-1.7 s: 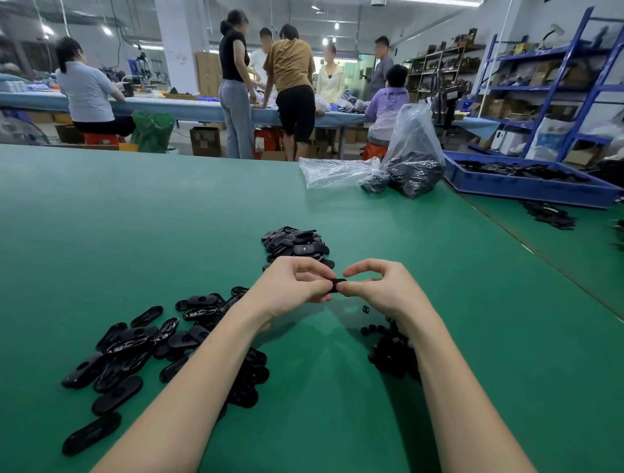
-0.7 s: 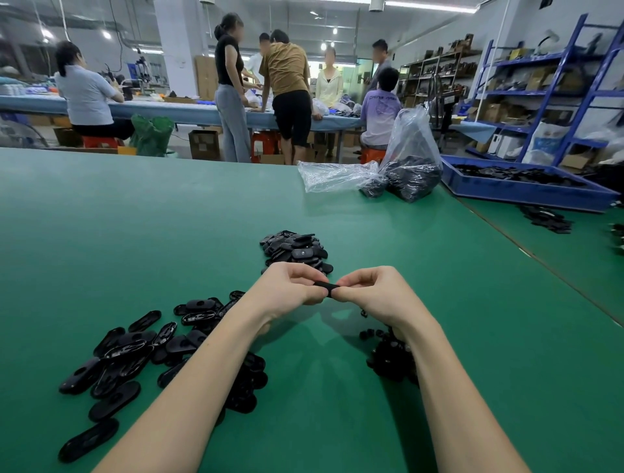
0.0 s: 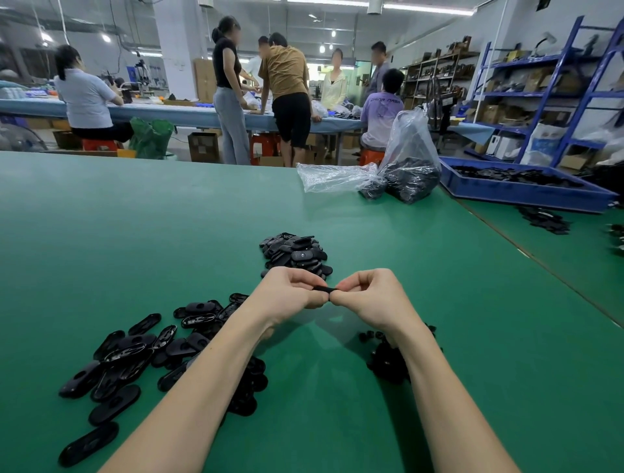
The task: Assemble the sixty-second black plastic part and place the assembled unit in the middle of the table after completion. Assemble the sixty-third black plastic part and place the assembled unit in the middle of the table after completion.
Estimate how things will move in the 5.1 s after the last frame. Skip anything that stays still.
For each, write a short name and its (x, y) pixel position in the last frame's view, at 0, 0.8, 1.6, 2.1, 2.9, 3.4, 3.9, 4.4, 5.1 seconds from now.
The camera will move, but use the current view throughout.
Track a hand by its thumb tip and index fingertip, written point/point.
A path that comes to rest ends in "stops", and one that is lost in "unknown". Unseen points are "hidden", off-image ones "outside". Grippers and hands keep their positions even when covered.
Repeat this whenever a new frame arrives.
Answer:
black oval plastic part: (325, 290) (299, 248) hidden hidden hidden hidden hidden hidden hidden
black oval plastic part: hidden hidden hidden hidden (304, 281) (314, 272) (312, 280) (323, 271) (325, 276)
small black plastic insert: hidden hidden hidden hidden hidden hidden hidden (334, 274) (335, 288)
left hand: (324, 300)/(325, 290) (305, 245)/(297, 238) (303, 268)/(303, 280) (266, 314)/(266, 309) (294, 269)/(304, 265) (311, 271)/(311, 271) (308, 292)/(317, 277) (324, 282)/(319, 269) (326, 288)/(326, 271)
right hand: (329, 296)/(338, 297) (327, 295)/(328, 296) (260, 344)/(267, 331) (285, 319)/(288, 315) (312, 302)/(316, 302) (380, 314)/(373, 307) (386, 307)/(380, 300) (333, 277)/(335, 275) (336, 282)/(338, 280)

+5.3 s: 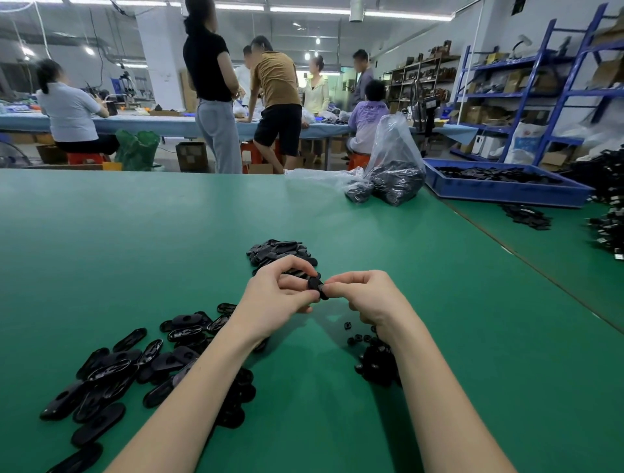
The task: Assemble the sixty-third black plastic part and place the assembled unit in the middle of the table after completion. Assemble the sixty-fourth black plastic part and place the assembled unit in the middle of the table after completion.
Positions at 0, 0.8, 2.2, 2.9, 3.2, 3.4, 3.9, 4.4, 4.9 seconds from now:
black oval plastic part: (314, 284) (309, 281) (283, 265) hidden hidden hidden hidden hidden hidden
black oval plastic part: (261, 344) (261, 344) (261, 344) (260, 339) (271, 335) (269, 333) (307, 296) (308, 295) (302, 287)
left hand: (316, 297)/(315, 279) (311, 288)/(311, 281) (292, 269)/(290, 261) (277, 259)/(277, 264) (283, 271)/(285, 276) (286, 274)/(288, 280) (300, 292)/(307, 283) (299, 298)/(307, 284) (303, 287)/(299, 279)
right hand: (322, 287)/(325, 287) (312, 284)/(323, 285) (321, 289)/(322, 291) (270, 337)/(257, 327) (278, 333)/(273, 323) (278, 327)/(274, 320) (322, 280)/(317, 289) (345, 323)/(349, 323) (325, 291)/(327, 289)

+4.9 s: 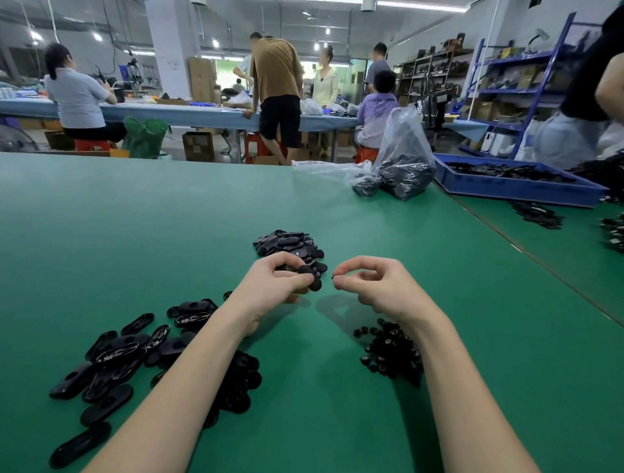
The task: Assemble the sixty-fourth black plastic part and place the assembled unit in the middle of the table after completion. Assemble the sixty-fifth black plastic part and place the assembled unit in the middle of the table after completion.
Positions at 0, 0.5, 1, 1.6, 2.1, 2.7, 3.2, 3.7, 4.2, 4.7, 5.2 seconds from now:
black oval plastic part: (310, 277) (320, 275) (322, 276) (322, 284) (325, 280) (323, 282) (323, 284) (298, 247) (282, 243) hidden hidden
black oval plastic part: hidden hidden hidden hidden hidden hidden hidden hidden hidden (238, 348) (287, 320)
left hand: (310, 278)/(306, 269) (312, 283)/(318, 266) (321, 291)/(323, 270) (320, 295)/(326, 278) (324, 291)/(329, 275) (324, 291)/(323, 279) (326, 291)/(324, 279) (306, 252)/(301, 245) (292, 244)/(284, 241) (284, 261)/(285, 278) (295, 288)/(295, 296)
right hand: (333, 281)/(334, 279) (335, 280)/(333, 277) (332, 278)/(333, 278) (331, 284)/(332, 285) (329, 279)/(335, 274) (329, 283)/(335, 284) (328, 287)/(336, 290) (329, 281)/(333, 281) (318, 293)/(319, 295) (245, 350)/(247, 335) (288, 318)/(291, 315)

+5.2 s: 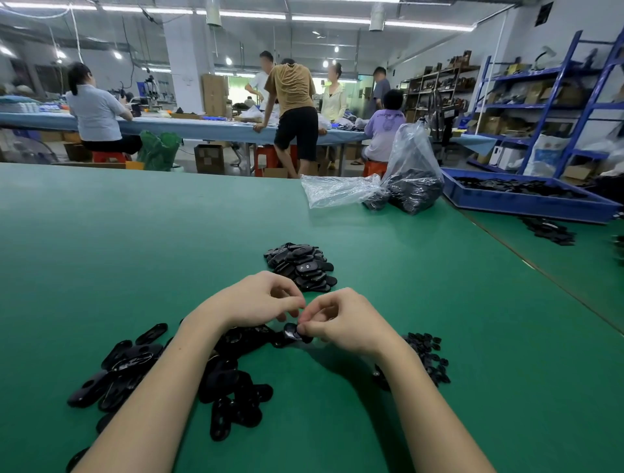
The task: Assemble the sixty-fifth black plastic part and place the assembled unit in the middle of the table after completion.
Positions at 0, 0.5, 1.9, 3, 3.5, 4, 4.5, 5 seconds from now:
black oval plastic part: (297, 333) (318, 316) (334, 284) (340, 284) (337, 279) (332, 287) (333, 290) (326, 291)
left hand: (305, 300)/(306, 309) (319, 301)/(319, 303) (340, 292)/(340, 279) (338, 289)/(336, 277) (336, 286)/(333, 275) (329, 293)/(333, 285) (335, 294)/(335, 287) (319, 300)/(323, 286)
right hand: (298, 331)/(301, 328) (319, 313)/(324, 307) (349, 282)/(351, 282) (346, 279)/(347, 283) (343, 277)/(349, 272) (333, 288)/(342, 290) (340, 294)/(347, 296) (334, 297)/(338, 293)

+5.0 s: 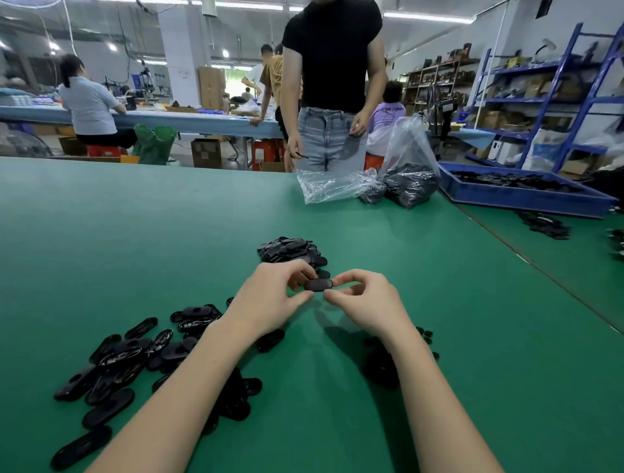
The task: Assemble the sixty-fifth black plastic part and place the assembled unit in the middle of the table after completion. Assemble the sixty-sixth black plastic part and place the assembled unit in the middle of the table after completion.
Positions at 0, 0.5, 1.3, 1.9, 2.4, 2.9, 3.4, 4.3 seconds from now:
black oval plastic part: (318, 285) (296, 250) hidden hidden hidden hidden hidden hidden
black oval plastic part: (270, 340) (270, 340) (326, 295) (319, 295) (333, 307) (321, 294) (327, 296) (326, 290)
left hand: (310, 294)/(314, 280) (298, 259)/(297, 242) (323, 299)/(327, 284) (320, 300)/(318, 286) (332, 304)/(339, 295) (320, 302)/(327, 281) (325, 297)/(326, 284) (328, 299)/(329, 280)
right hand: (326, 291)/(330, 286) (292, 330)/(280, 319) (344, 294)/(349, 309) (347, 320)/(355, 317) (332, 295)/(337, 283) (335, 296)/(340, 292) (343, 295)/(337, 288) (332, 291)/(335, 290)

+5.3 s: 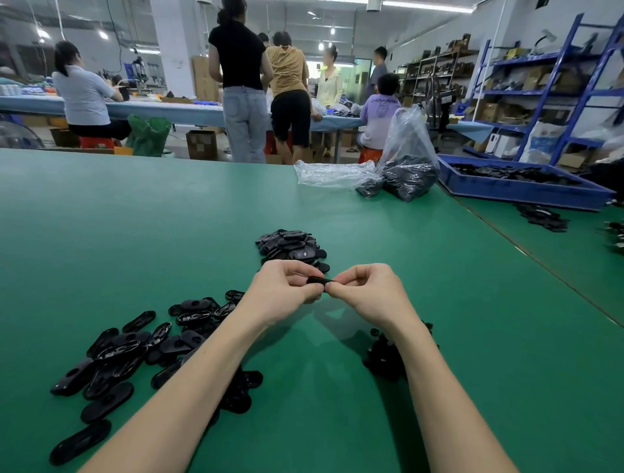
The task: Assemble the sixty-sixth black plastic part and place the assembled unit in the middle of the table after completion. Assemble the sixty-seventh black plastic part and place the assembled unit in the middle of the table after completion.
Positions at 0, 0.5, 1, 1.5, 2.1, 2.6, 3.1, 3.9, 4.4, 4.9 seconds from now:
black oval plastic part: (319, 282) (316, 288) (303, 242) hidden hidden hidden hidden hidden hidden hidden
black oval plastic part: hidden hidden (250, 318) (250, 318) (325, 296) (323, 290) (321, 284) stops
left hand: (320, 289)/(322, 280) (314, 297)/(319, 284) (295, 243)/(301, 241) (287, 254)/(286, 260) (313, 286)/(324, 279) (317, 294)/(323, 281) (317, 291)/(321, 277) (330, 291)/(332, 273) (325, 286)/(329, 276) (326, 288)/(326, 278)
right hand: (327, 285)/(335, 288) (326, 287)/(333, 287) (327, 296)/(330, 298) (274, 315)/(262, 298) (320, 292)/(328, 283) (366, 334)/(371, 322) (356, 302)/(353, 305) (336, 279)/(338, 278) (325, 280)/(337, 282) (331, 284)/(338, 285)

